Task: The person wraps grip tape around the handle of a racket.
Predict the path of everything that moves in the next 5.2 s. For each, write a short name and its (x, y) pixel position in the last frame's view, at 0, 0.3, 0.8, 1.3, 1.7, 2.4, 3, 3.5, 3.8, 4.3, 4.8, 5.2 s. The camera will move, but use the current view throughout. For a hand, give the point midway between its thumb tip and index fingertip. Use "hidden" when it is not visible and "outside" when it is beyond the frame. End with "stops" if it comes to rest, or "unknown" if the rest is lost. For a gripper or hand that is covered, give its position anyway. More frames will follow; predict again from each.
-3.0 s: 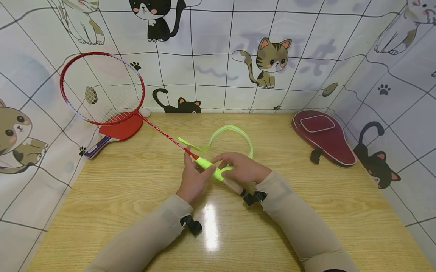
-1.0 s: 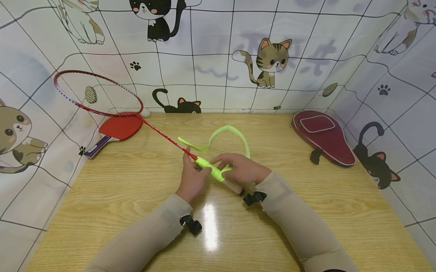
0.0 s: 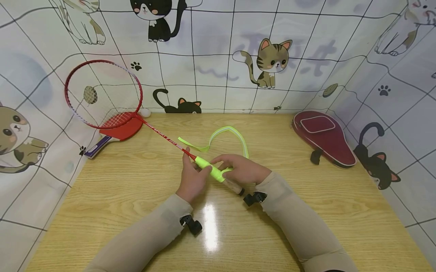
neon yellow grip tape: (234, 130) (233, 130) (232, 130) (232, 130) (232, 130) (233, 131) (233, 132) (233, 134) (233, 136) (233, 138) stops

